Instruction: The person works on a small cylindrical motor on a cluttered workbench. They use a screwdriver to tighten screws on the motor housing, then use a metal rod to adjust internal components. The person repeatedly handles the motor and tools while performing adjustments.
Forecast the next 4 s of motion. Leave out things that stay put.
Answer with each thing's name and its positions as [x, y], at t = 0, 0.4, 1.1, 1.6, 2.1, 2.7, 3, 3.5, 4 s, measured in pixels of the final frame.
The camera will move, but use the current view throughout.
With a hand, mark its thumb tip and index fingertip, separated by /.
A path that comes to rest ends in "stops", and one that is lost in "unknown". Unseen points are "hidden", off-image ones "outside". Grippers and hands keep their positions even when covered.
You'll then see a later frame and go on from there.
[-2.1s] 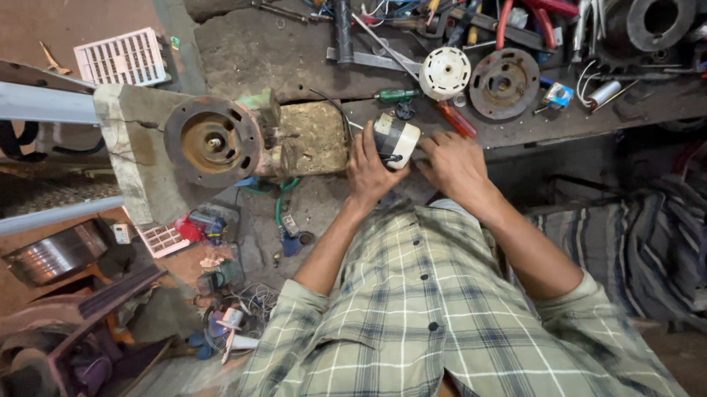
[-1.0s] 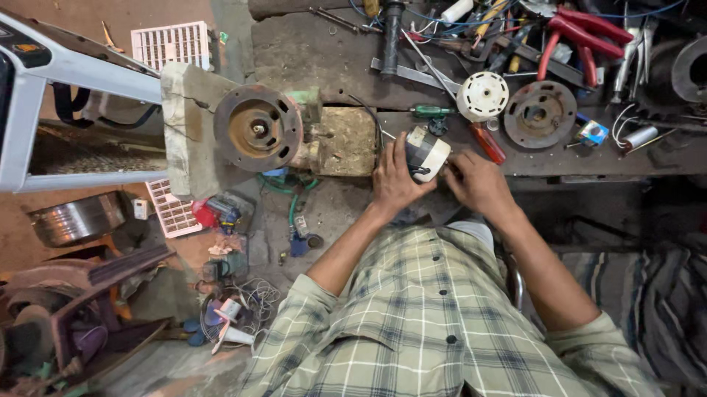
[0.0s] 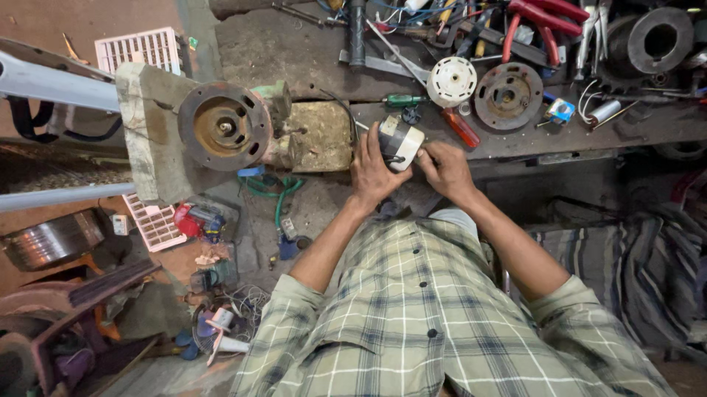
small black and white cylindrical motor: [399, 143] [393, 149] [379, 163] [378, 193] [374, 177] [371, 158] [375, 156] [376, 164] [370, 162]
left hand: [408, 165]/[374, 121] [399, 160]/[370, 119] [342, 160]/[376, 148] [341, 168]/[394, 160] [330, 162]/[376, 148] [325, 153]/[376, 138] [332, 155]/[369, 137] [342, 163]/[375, 153] [335, 161]/[367, 156]
right hand: [420, 153]/[422, 152] [421, 150]/[424, 161] [424, 184]/[409, 164] [423, 206]/[411, 199] [421, 187]/[416, 177] [422, 174]/[416, 163] [426, 173]/[428, 165] [423, 181]/[415, 167] [415, 175]/[403, 170]

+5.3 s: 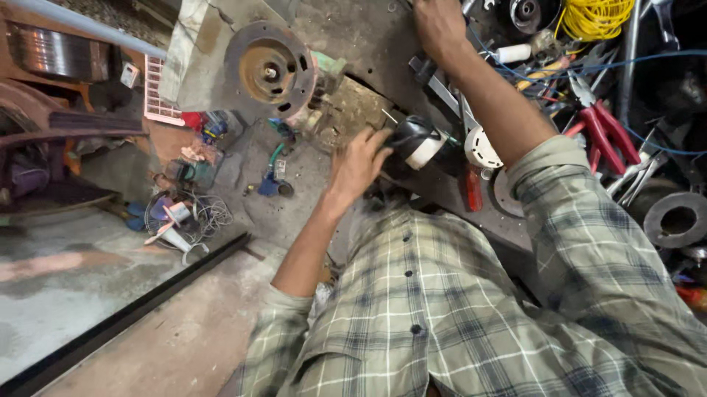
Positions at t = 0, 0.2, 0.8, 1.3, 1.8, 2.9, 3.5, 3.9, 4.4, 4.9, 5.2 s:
long thin metal bolt: hidden hidden [464, 140] [425, 166] [436, 164] [441, 155] [430, 150] [421, 152] [403, 159] stops
left hand: [389, 150]/[389, 130] [410, 119]/[422, 103] [465, 145]/[480, 124] [419, 147]/[417, 137] [430, 158]/[439, 140] [439, 158]/[447, 148] [432, 145]/[425, 139] [423, 151]/[425, 151] [410, 156]/[410, 158] [407, 154]/[409, 153] [402, 162]/[405, 156]

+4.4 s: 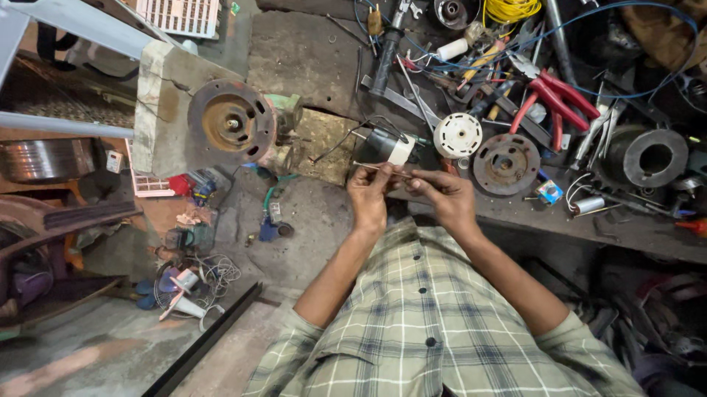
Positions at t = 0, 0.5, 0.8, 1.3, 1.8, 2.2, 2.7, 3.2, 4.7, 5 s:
small black and white cylindrical motor: [390, 144] [390, 144] [390, 144] [390, 144] [390, 144] [390, 144] [404, 156] [394, 156] stops
long thin metal bolt: [380, 168] [379, 169] [375, 169] [372, 165] [365, 162] [343, 150] [366, 148] [359, 150] [347, 144] [350, 140]
left hand: [386, 163]/[387, 165] [382, 162]/[385, 160] [380, 171]/[381, 165] [379, 167]/[378, 161] [371, 160]/[372, 154] [343, 144]/[344, 147] [367, 153]/[379, 154] [348, 139]/[356, 138] [347, 141]/[352, 143] [352, 131]/[354, 136]
right hand: [415, 184]/[413, 173] [411, 182]/[408, 171] [410, 178]/[408, 167] [407, 174]/[405, 165] [401, 170]/[400, 161] [384, 140]/[382, 129] [391, 116]/[390, 109] [388, 119]/[388, 110] stops

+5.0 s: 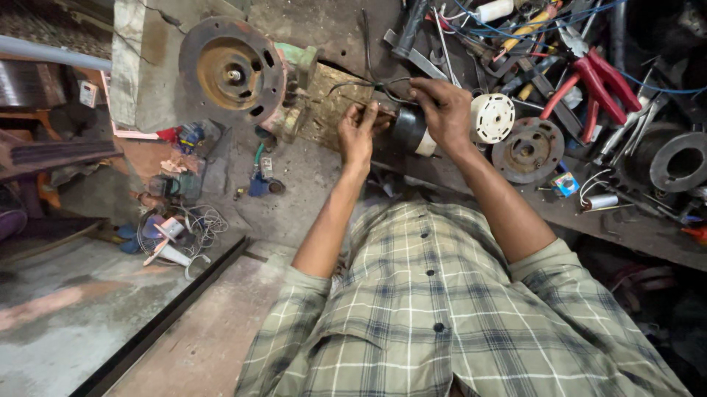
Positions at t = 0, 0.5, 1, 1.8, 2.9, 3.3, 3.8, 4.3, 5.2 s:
small black and white cylindrical motor: [413, 131] [411, 130] [412, 131] [413, 131] [415, 131] [433, 131] [440, 133] [443, 136] [447, 135]
long thin metal bolt: [370, 109] [366, 109] [366, 115] [370, 113] [367, 108] [398, 126] [416, 133] [424, 134] [441, 129]
left hand: [373, 99]/[375, 104] [368, 102]/[368, 104] [371, 109]/[371, 108] [375, 108]/[376, 107] [382, 107]/[381, 109] [413, 124]/[414, 128] [434, 132]/[429, 129] [436, 133]/[435, 130] [438, 132]/[439, 114]
right hand: [414, 91]/[414, 80] [411, 91]/[412, 80] [412, 91]/[412, 81] [413, 91]/[413, 80] [414, 90]/[414, 79] [436, 88]/[435, 78] [449, 89]/[446, 82] stops

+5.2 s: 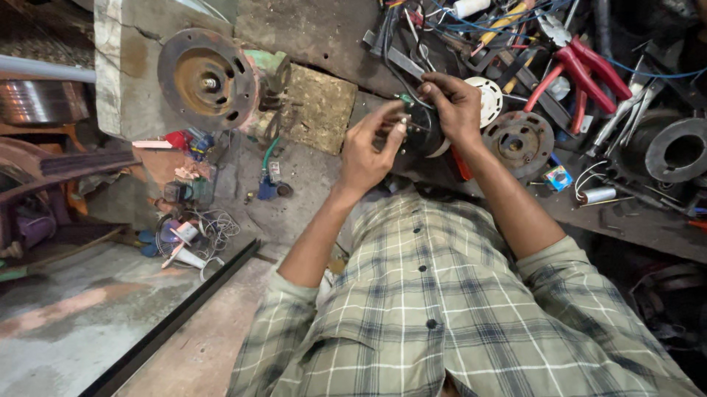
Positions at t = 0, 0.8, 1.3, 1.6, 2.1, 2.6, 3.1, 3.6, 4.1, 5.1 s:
long thin metal bolt: [404, 124] [407, 129] [407, 127] [408, 129] [410, 129] [411, 133] [411, 139] [403, 124] [406, 125] [392, 125]
left hand: [401, 126]/[402, 109] [412, 132]/[409, 126] [408, 130]/[407, 124] [415, 143]/[414, 134] [408, 133]/[409, 127] [412, 134]/[407, 129] [419, 144]/[413, 135] [400, 125]/[400, 124] [401, 122]/[402, 117] [383, 118]/[386, 114]

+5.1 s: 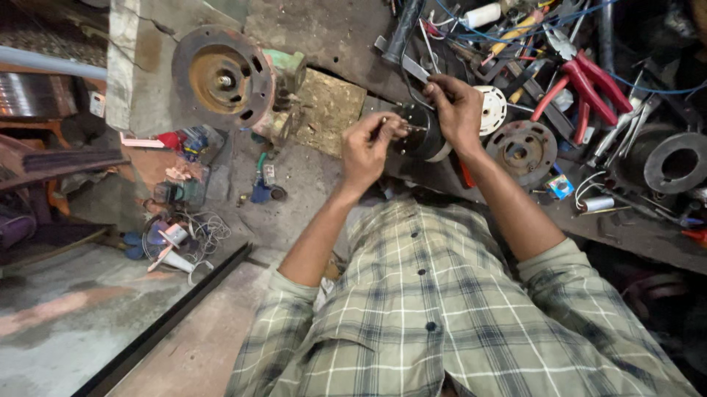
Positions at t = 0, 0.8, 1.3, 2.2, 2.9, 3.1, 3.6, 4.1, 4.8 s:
small black and white cylindrical motor: [424, 133] [427, 133] [416, 140] [404, 146] [418, 148] [416, 147] [420, 151] [421, 147] [424, 145]
long thin metal bolt: [407, 127] [415, 132] [398, 146] [378, 148] [400, 149] [403, 151] hidden hidden hidden
left hand: [398, 120]/[400, 116] [414, 134]/[414, 127] [391, 151]/[389, 160] [369, 156]/[375, 148] [397, 153]/[400, 148] [398, 153]/[402, 149] [432, 158]/[414, 125] [416, 157]/[387, 127] [434, 162]/[407, 121]
right hand: [431, 86]/[431, 79] [432, 86]/[432, 79] [408, 100]/[407, 89] [383, 123]/[377, 112] [402, 125]/[399, 115] [404, 125]/[402, 116] [411, 122]/[403, 106] [414, 107]/[415, 99] [452, 113]/[452, 105]

